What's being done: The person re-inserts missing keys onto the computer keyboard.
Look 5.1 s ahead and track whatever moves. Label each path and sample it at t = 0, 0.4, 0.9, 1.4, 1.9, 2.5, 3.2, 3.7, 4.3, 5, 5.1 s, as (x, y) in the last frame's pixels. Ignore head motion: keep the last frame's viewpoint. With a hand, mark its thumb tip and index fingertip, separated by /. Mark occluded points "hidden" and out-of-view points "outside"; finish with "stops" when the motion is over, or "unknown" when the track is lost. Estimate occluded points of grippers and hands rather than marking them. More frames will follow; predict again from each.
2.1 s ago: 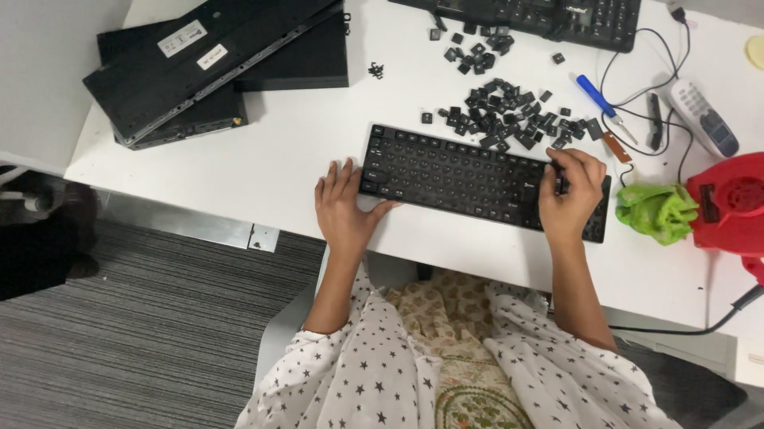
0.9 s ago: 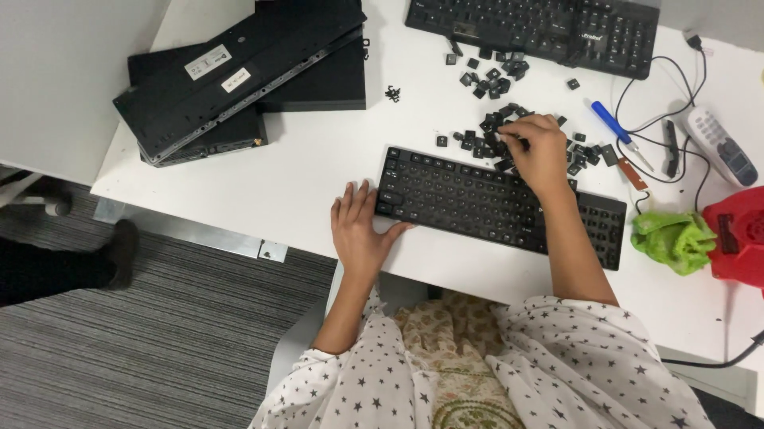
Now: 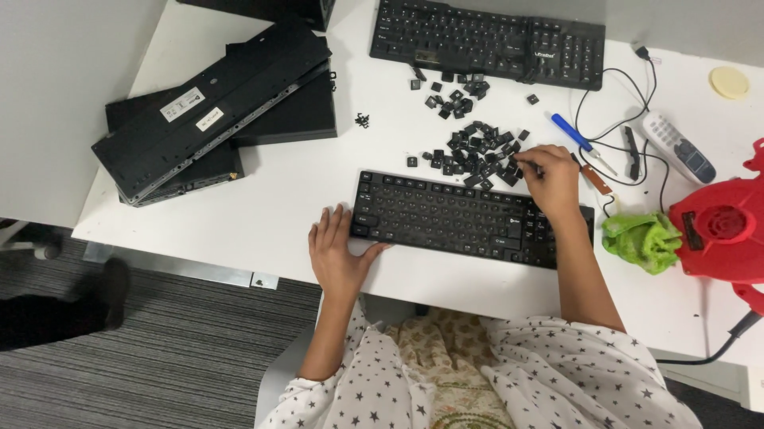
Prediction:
black Tab keycap: hidden hidden hidden hidden hidden (493, 149) (399, 202) (359, 214) (358, 211) (363, 197) (363, 197)
right hand: (522, 164)/(517, 154) (527, 164)/(521, 153) (515, 161)/(514, 152) (506, 150)/(506, 143) (504, 147)/(506, 140) (504, 151)/(493, 152) (399, 203)/(398, 196) (367, 212)/(361, 206) (370, 211)/(362, 207) (499, 153)/(498, 148) (510, 153)/(508, 148)

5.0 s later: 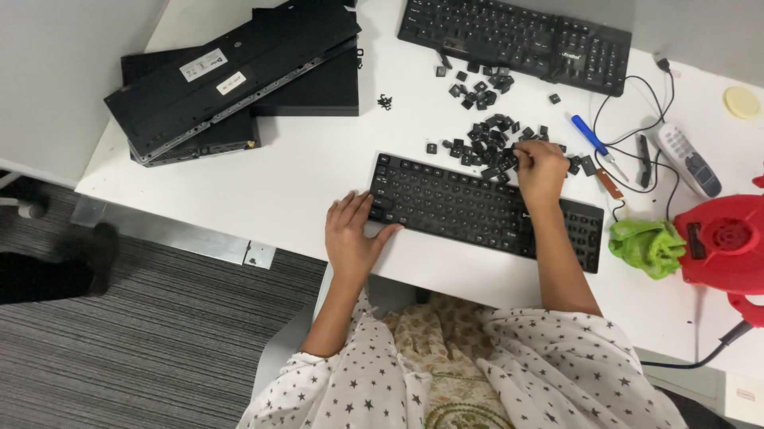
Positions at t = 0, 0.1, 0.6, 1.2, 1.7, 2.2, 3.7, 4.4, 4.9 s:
black Windows keycap: hidden hidden hidden (484, 81) (413, 207) (392, 216) stops
right hand: (519, 150)/(519, 144) (530, 152)/(529, 146) (518, 111)/(522, 101) (476, 86)/(486, 71) (415, 206)/(413, 193) (399, 216)/(392, 208) (403, 227)/(393, 221) (518, 181)/(511, 172) (529, 162)/(527, 152)

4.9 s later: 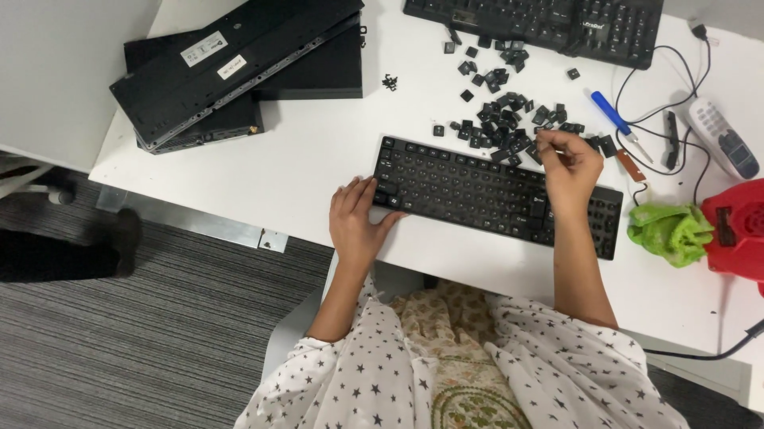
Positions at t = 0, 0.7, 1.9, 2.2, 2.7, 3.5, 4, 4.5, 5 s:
black Caps Lock keycap: (455, 37) (455, 37) (455, 37) (455, 37) (456, 27) (473, 120) (440, 193) (433, 210) (442, 228)
left hand: (404, 214)/(373, 182) (404, 214)/(373, 182) (403, 215)/(372, 182) (403, 215)/(372, 183) (400, 209)/(370, 175) (402, 214)/(371, 183) (410, 204)/(402, 183) (432, 221)/(430, 209) (443, 229)/(443, 217)
right hand: (544, 142)/(542, 131) (541, 142)/(542, 131) (468, 94)/(469, 83) (475, 103)/(476, 98) (477, 32)/(449, 15) (484, 127)/(477, 103) (452, 191)/(441, 163) (440, 205)/(439, 188) (447, 245)/(439, 216)

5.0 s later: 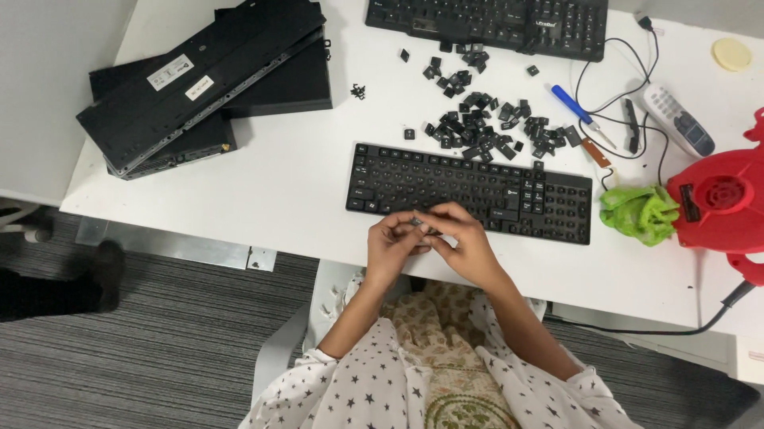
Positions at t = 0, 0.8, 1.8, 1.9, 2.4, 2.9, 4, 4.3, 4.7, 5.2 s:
black Caps Lock keycap: (420, 225) (429, 222) (428, 225) (427, 225) (427, 222) (402, 214) (401, 216) (411, 200) (395, 203) (393, 203)
left hand: (422, 226)/(422, 215) (415, 215)/(424, 223) (413, 214)/(423, 223) (411, 212)/(423, 224) (426, 222)/(425, 218) (394, 208)/(395, 208) (387, 213)/(397, 207) (351, 202)/(350, 189) (393, 221)/(362, 183) (389, 216)/(362, 184)
right hand: (426, 241)/(415, 214) (433, 234)/(438, 216) (434, 236)/(438, 217) (434, 235)/(439, 217) (437, 235)/(443, 215) (510, 221)/(520, 205) (403, 223)/(397, 207) (415, 197)/(413, 188) (399, 203)/(395, 194) (396, 201)/(392, 194)

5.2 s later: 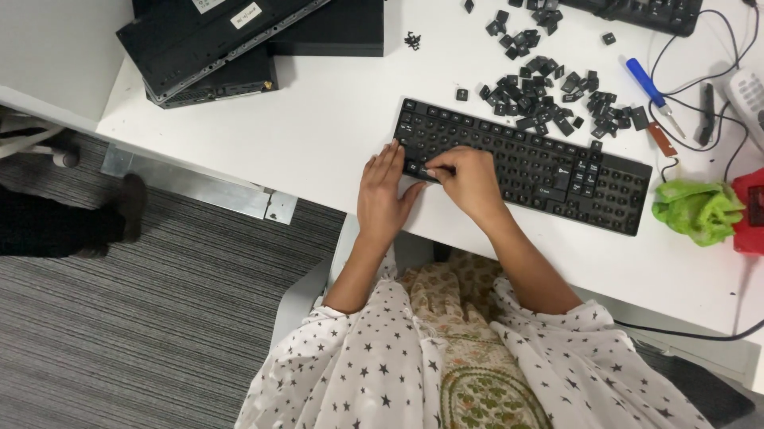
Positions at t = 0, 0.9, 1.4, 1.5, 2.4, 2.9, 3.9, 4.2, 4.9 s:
black Caps Lock keycap: (429, 173) (429, 173) (433, 157) (440, 144) (401, 140) (397, 139) (391, 143) stops
left hand: (422, 186)/(398, 148) (418, 181)/(399, 150) (414, 180)/(396, 150) (417, 180)/(396, 151) (415, 177)/(405, 159) stops
right hand: (431, 171)/(428, 163) (433, 172)/(434, 166) (434, 166)/(433, 154) (442, 151)/(440, 137) (409, 139)/(404, 131) (407, 141)/(401, 130) (406, 149)/(400, 134) (408, 148)/(399, 138) (411, 141)/(406, 140)

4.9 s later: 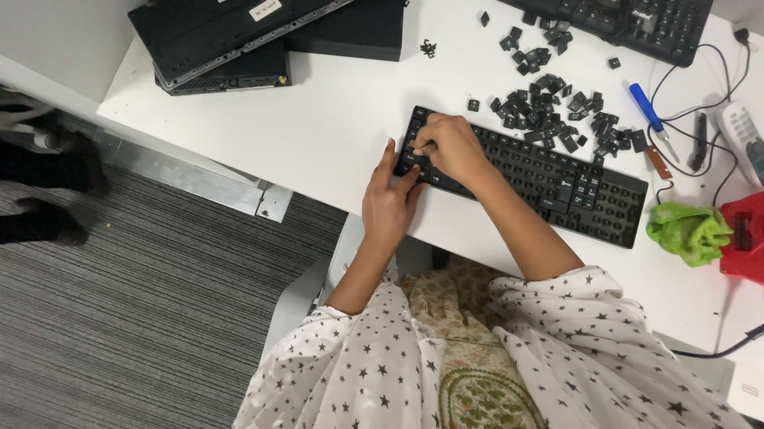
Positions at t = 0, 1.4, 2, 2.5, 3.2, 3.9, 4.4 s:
black Caps Lock keycap: (411, 147) (446, 174) stops
left hand: (423, 185)/(417, 167) (401, 149)/(382, 128) (397, 150)/(389, 132) (389, 155)/(382, 138) (453, 104)/(454, 100) (466, 122)/(470, 116) (467, 121)/(468, 116)
right hand: (423, 148)/(419, 145) (586, 173)/(590, 163) (578, 166)/(582, 155) (593, 169)/(598, 159) (521, 148)/(525, 139) (537, 139)/(538, 132) (522, 137)/(520, 128)

